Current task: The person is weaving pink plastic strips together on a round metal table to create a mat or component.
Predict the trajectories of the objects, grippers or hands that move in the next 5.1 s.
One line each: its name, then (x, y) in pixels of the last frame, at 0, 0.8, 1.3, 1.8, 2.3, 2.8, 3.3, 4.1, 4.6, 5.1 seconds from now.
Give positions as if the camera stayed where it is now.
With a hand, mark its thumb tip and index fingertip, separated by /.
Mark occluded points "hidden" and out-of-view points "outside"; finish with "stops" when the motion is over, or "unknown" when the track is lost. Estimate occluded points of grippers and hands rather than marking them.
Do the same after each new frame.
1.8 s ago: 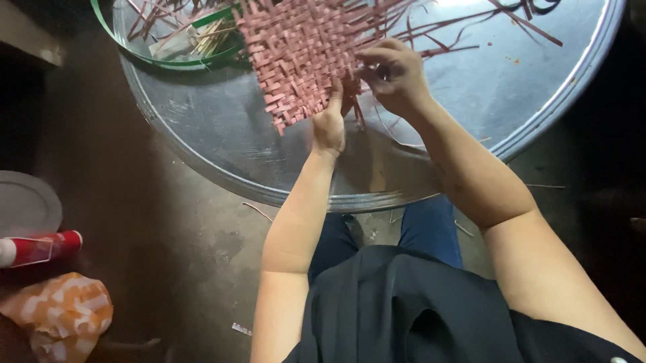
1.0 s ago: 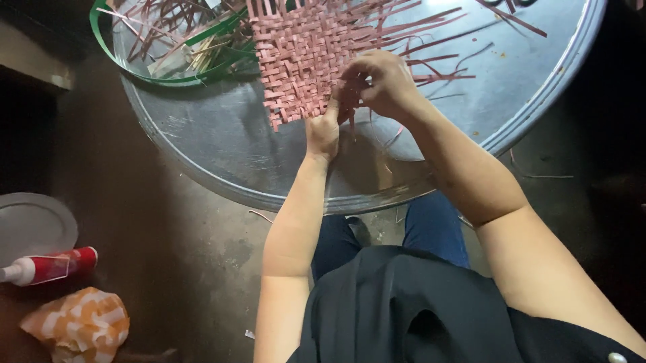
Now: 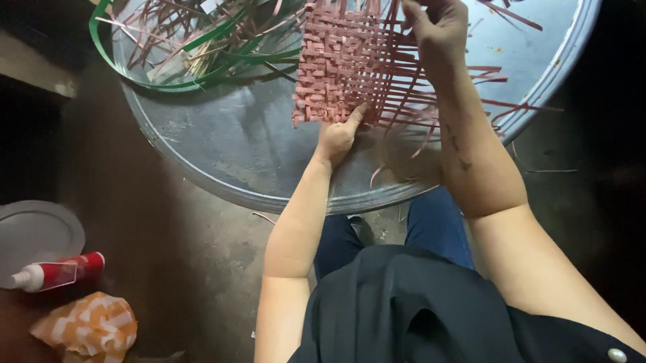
pink woven plastic mat: (345, 66) (307, 63) (296, 74) (299, 70) (289, 68) stops
left hand: (367, 109)/(364, 102) (336, 106)/(341, 95) (343, 102)/(331, 82) (339, 97)/(343, 87) (325, 88)/(345, 100) (317, 89)/(333, 87) (315, 89)/(344, 102) (313, 90)/(338, 91) (310, 89)/(342, 88) (310, 89)/(348, 88)
right hand: (406, 0)/(403, 5) (376, 25)/(379, 25) (333, 74)/(341, 62) (339, 73)/(351, 67) (367, 56)/(359, 67) (333, 82)/(343, 94) (347, 84)/(352, 93) (332, 87)/(344, 100) stops

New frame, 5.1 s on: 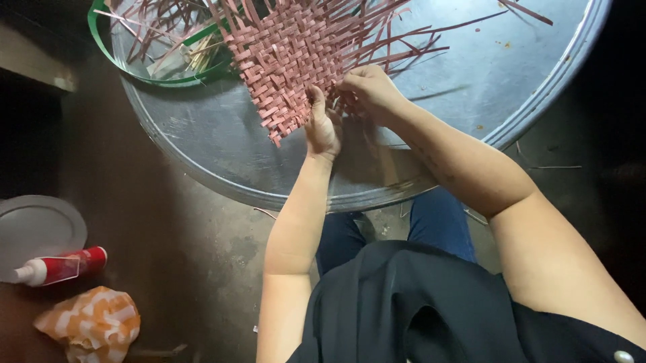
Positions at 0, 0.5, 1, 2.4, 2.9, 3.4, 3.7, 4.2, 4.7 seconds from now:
left hand: (311, 86)/(350, 85) (308, 86)/(342, 81) (310, 88)/(345, 83) (324, 89)/(330, 76) (325, 87)/(330, 74) (329, 89)/(334, 75) (332, 92)/(339, 75) (317, 89)/(327, 72) (321, 91)/(312, 81)
right hand: (337, 87)/(351, 98) (333, 84)/(343, 97) (337, 82)/(354, 93) (343, 84)/(346, 91) (342, 83)/(346, 91) (340, 86)/(344, 94) (342, 84)/(347, 92) (335, 78)/(337, 86) (334, 82)/(340, 92)

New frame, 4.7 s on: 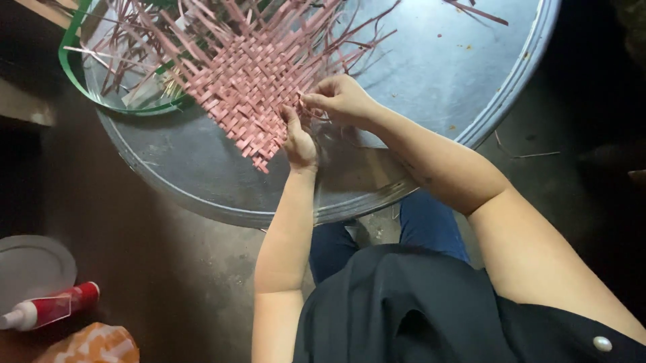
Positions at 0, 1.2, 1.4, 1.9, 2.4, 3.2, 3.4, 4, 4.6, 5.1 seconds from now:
pink woven plastic mat: (249, 93) (241, 93) (238, 95) (244, 91) (245, 88) (269, 79) (276, 79) (305, 81) (326, 82) (271, 76)
left hand: (294, 106)/(285, 97) (284, 101)/(300, 91) (281, 100)/(301, 91) (285, 100)/(312, 92) (286, 100)/(313, 89) (303, 97)/(306, 81) (312, 107)/(309, 87) (342, 121)/(340, 105) (353, 124)/(341, 103) (305, 99)/(318, 91)
right hand: (306, 96)/(313, 105) (307, 93)/(316, 106) (308, 98)/(314, 108) (306, 102)/(315, 108) (307, 92)/(312, 100) (318, 71)/(318, 68) (317, 75)/(314, 65) (355, 29)/(357, 36) (387, 2)/(386, 16) (323, 57)/(316, 59)

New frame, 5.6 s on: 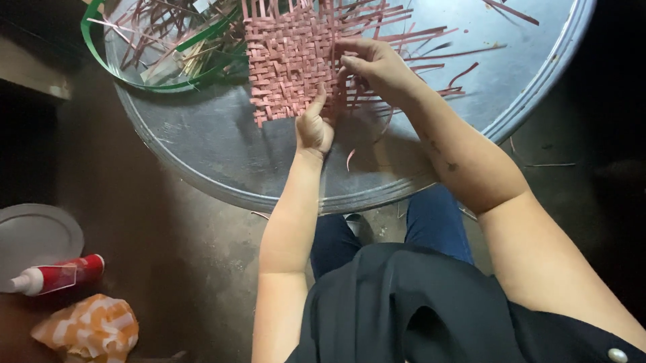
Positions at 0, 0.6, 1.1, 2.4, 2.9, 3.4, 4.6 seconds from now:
pink woven plastic mat: (294, 63) (296, 64) (297, 63) (310, 58) (312, 65) (403, 93) (272, 59)
left hand: (323, 85)/(334, 88) (321, 88)/(332, 97) (324, 87)/(332, 95) (332, 83)/(334, 65) (344, 97)/(345, 81) (376, 110)/(376, 79) (296, 81)/(318, 68)
right hand: (341, 60)/(331, 46) (348, 46)/(338, 35) (370, 32)/(351, 40) (345, 60)/(348, 71) (345, 63)/(360, 77) (360, 72)/(362, 80) (325, 59)/(335, 74)

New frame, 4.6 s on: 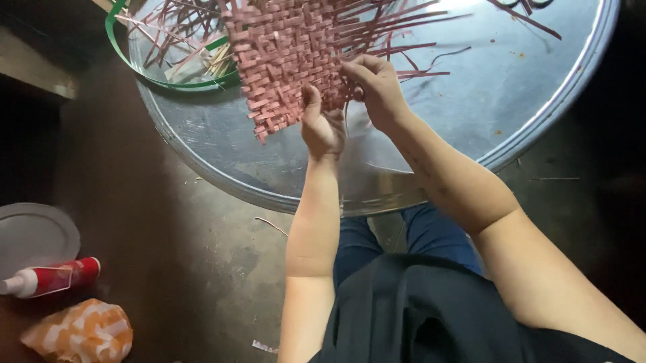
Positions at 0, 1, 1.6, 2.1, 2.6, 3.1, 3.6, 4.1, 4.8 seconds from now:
pink woven plastic mat: (289, 63) (279, 69) (277, 72) (283, 69) (285, 71) (304, 74) (289, 75) stops
left hand: (310, 85)/(331, 74) (303, 92)/(322, 81) (303, 93)/(319, 77) (315, 91)/(314, 82) (319, 94)/(327, 82) (328, 93)/(323, 75) (326, 105)/(319, 90) (322, 89)/(334, 82) (325, 90)/(325, 78)
right hand: (340, 64)/(348, 79) (333, 81)/(340, 98) (339, 75)/(340, 87) (335, 82)/(340, 93) (333, 83)/(349, 96) (349, 88)/(363, 93) (339, 88)/(346, 97) (337, 77)/(346, 91) (338, 75)/(346, 91)

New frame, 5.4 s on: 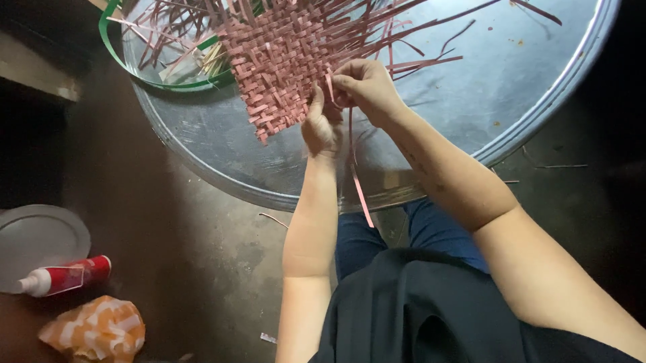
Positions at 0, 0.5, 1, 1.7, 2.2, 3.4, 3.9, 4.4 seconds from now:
left hand: (315, 86)/(328, 75) (324, 86)/(335, 75) (316, 86)/(333, 81) (315, 89)/(329, 77) (317, 88)/(320, 71) (324, 87)/(335, 72) (321, 89)/(322, 69) (318, 86)/(317, 67)
right hand: (331, 77)/(333, 83) (339, 72)/(343, 83) (332, 80)/(333, 85) (333, 77)/(337, 82) (335, 72)/(336, 74) (335, 72)/(340, 80) (336, 78)/(347, 93) (329, 71)/(337, 89)

